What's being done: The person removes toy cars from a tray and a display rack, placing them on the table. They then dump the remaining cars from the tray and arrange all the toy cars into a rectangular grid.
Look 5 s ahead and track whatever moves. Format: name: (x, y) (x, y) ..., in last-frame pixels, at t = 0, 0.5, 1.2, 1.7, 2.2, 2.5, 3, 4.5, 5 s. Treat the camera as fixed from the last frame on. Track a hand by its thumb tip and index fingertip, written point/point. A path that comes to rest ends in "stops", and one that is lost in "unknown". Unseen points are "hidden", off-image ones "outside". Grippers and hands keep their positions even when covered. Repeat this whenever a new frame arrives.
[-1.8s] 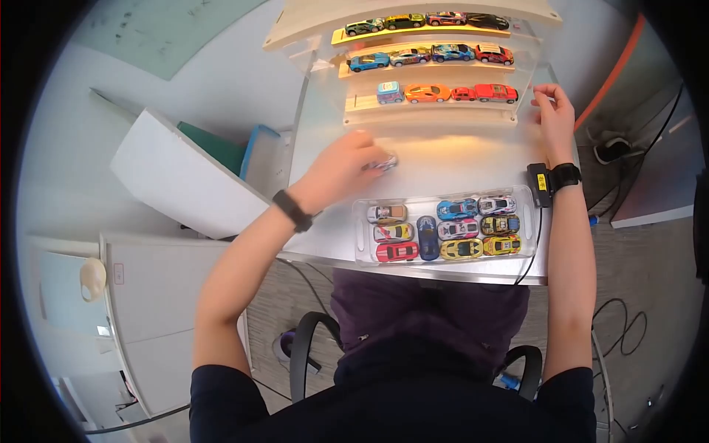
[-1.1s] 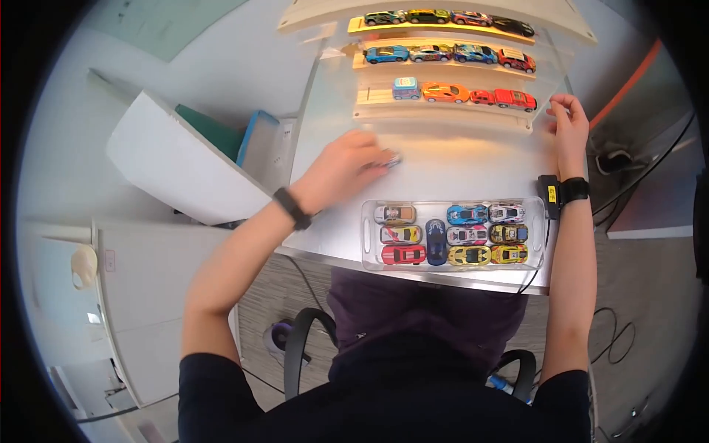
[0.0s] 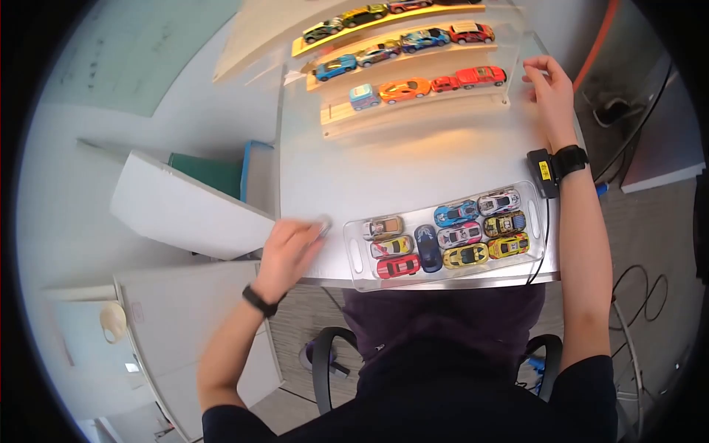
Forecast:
white toy car with blue markings: (321, 227) (352, 171) (367, 159) (345, 197) (318, 229) (380, 165) (307, 236) (339, 106) (331, 109)
left hand: (317, 243)/(320, 228) (344, 195)/(351, 174) (367, 176)/(372, 155) (340, 214)/(343, 195) (313, 246)/(317, 229) (378, 176)/(380, 162) (304, 253)/(306, 239) (327, 114)/(329, 101) (325, 134)/(317, 128)

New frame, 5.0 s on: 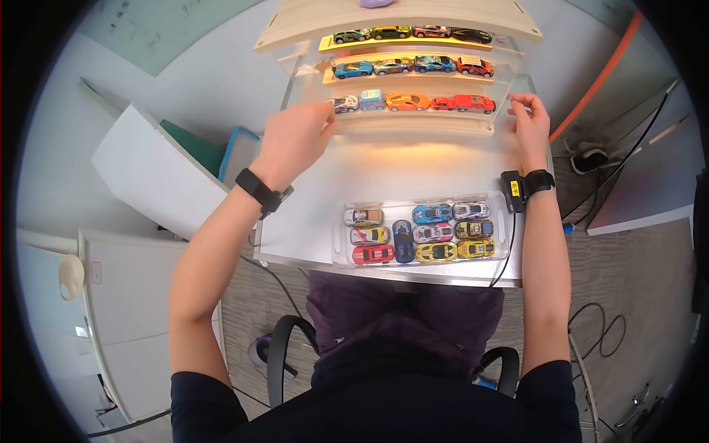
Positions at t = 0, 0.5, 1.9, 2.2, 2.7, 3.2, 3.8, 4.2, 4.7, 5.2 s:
white toy car with blue markings: (343, 104) (349, 103) (348, 101) (359, 93) stops
left hand: (333, 123)/(327, 117) (371, 121)/(348, 130) (385, 118)/(363, 127) (386, 115)/(363, 127) (400, 118)/(376, 127) (433, 150)/(413, 147) (431, 165)/(443, 129) (424, 160)/(437, 125) (427, 158)/(438, 122) (433, 154)/(444, 118)

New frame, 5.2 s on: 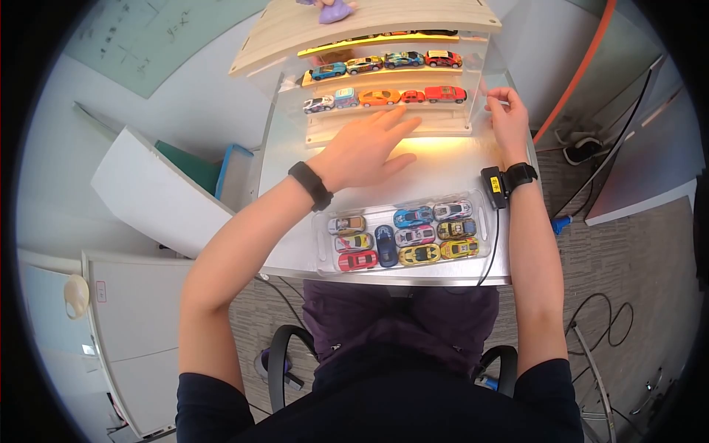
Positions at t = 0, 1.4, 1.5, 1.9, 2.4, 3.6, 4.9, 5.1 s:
yellow, white and red toy car: (353, 241) (353, 241) (353, 241) hidden hidden (317, 184) (353, 186) (342, 194)
left hand: (409, 156)/(418, 119) (394, 140)/(403, 126) (397, 154)/(408, 140) (383, 232)/(387, 226) (352, 237)/(360, 234) (306, 194)/(316, 183) (335, 201)/(353, 184) (325, 206)/(342, 190)

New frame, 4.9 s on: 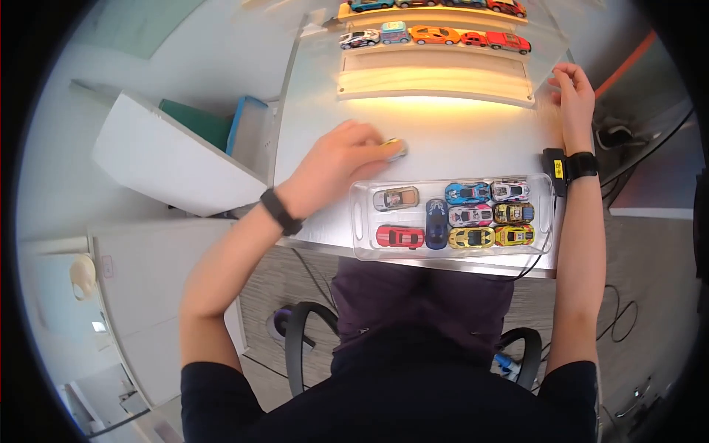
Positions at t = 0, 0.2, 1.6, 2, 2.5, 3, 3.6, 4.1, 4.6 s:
yellow, white and red toy car: (393, 147) (379, 155) (374, 137) (314, 177) (366, 141) (348, 147) (257, 176) (274, 155) (366, 75)
left hand: (375, 166)/(400, 148) (362, 171)/(386, 153) (366, 147)/(378, 131) (309, 194)/(319, 176) (357, 154)/(371, 139) (341, 157)/(353, 140) (257, 194)/(256, 168) (273, 173)/(266, 140) (366, 81)/(348, 78)

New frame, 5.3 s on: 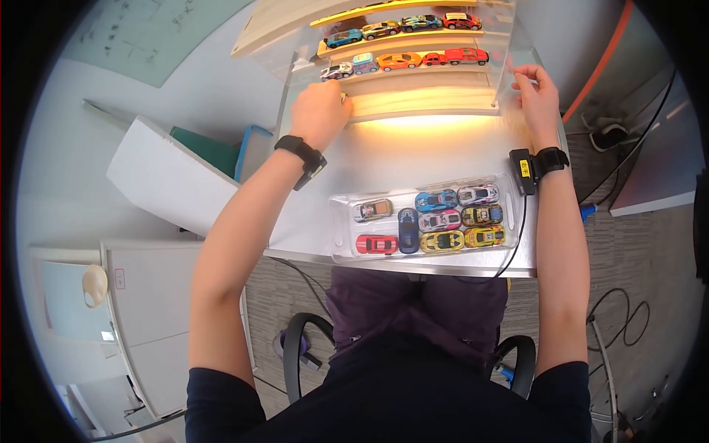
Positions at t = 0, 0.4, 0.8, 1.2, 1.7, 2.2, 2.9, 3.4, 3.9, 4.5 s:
tan and silver toy car: (372, 209) (372, 209) (372, 209) (382, 207) (338, 154) (379, 140) (298, 186) (339, 166) (317, 177) (290, 199)
left hand: (346, 100)/(332, 102) (350, 98)/(331, 100) (350, 163)/(340, 161) (373, 222)/(365, 208) (326, 162)/(331, 148) (369, 151)/(374, 142) (289, 199)/(292, 191) (333, 178)/(336, 170) (309, 193)/(318, 177) (282, 213)/(287, 200)

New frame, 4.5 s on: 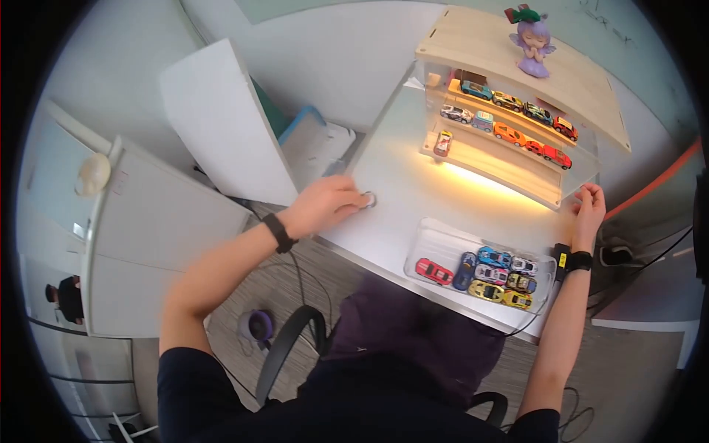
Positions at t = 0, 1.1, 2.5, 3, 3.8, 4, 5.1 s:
tan and silver toy car: (368, 200) (438, 148) (461, 152) (460, 150) (460, 150) (460, 150) hidden
red toy sports car: (433, 271) (433, 271) (433, 271) (439, 276) (393, 191) (400, 183) hidden
left hand: (356, 209)/(368, 200) (441, 157)/(440, 143) (461, 168)/(470, 145) (443, 279)/(447, 269) (386, 194)/(406, 187) (388, 200)/(405, 193) (483, 155)/(478, 145)

